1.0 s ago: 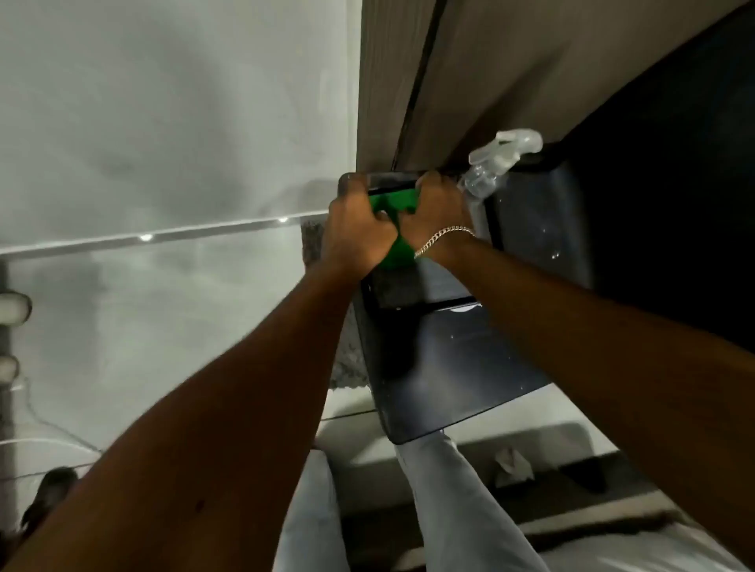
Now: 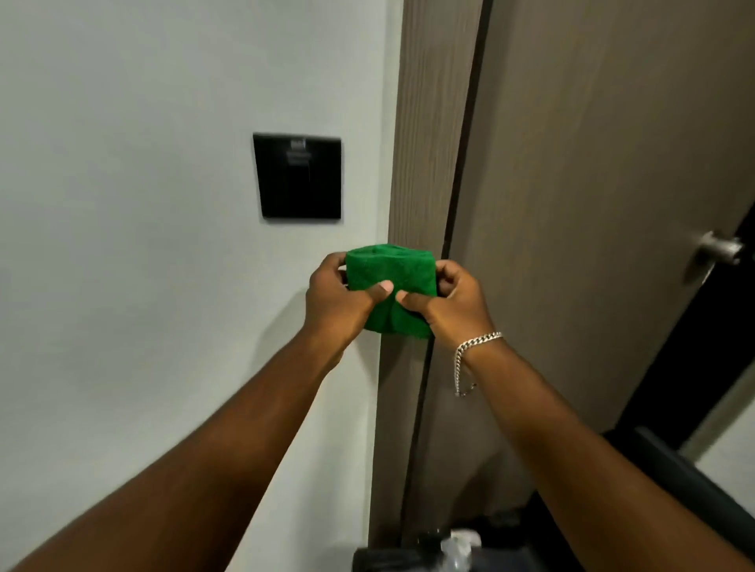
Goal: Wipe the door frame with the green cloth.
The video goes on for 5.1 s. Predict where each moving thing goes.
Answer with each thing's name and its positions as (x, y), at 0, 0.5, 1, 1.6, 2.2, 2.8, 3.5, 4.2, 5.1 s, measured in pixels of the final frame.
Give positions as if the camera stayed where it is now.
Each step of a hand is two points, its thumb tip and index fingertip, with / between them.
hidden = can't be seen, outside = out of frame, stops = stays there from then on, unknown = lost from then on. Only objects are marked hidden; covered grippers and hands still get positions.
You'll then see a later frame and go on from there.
folded green cloth: (392, 289) outside outside outside outside outside outside outside outside
left hand: (387, 287)/(362, 262) outside outside outside outside outside outside outside outside
right hand: (400, 299)/(412, 275) outside outside outside outside outside outside outside outside

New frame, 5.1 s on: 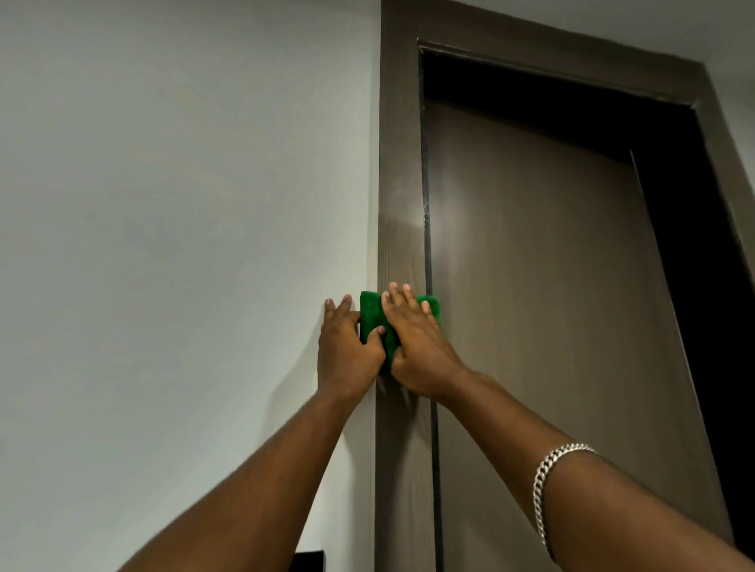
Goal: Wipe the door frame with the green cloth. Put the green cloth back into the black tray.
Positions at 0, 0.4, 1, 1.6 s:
folded green cloth: (395, 327) (405, 421) outside hidden
left hand: (379, 332)/(369, 317) (375, 431)/(370, 420) outside unknown
right hand: (396, 354)/(386, 292) (405, 450)/(451, 393) outside unknown

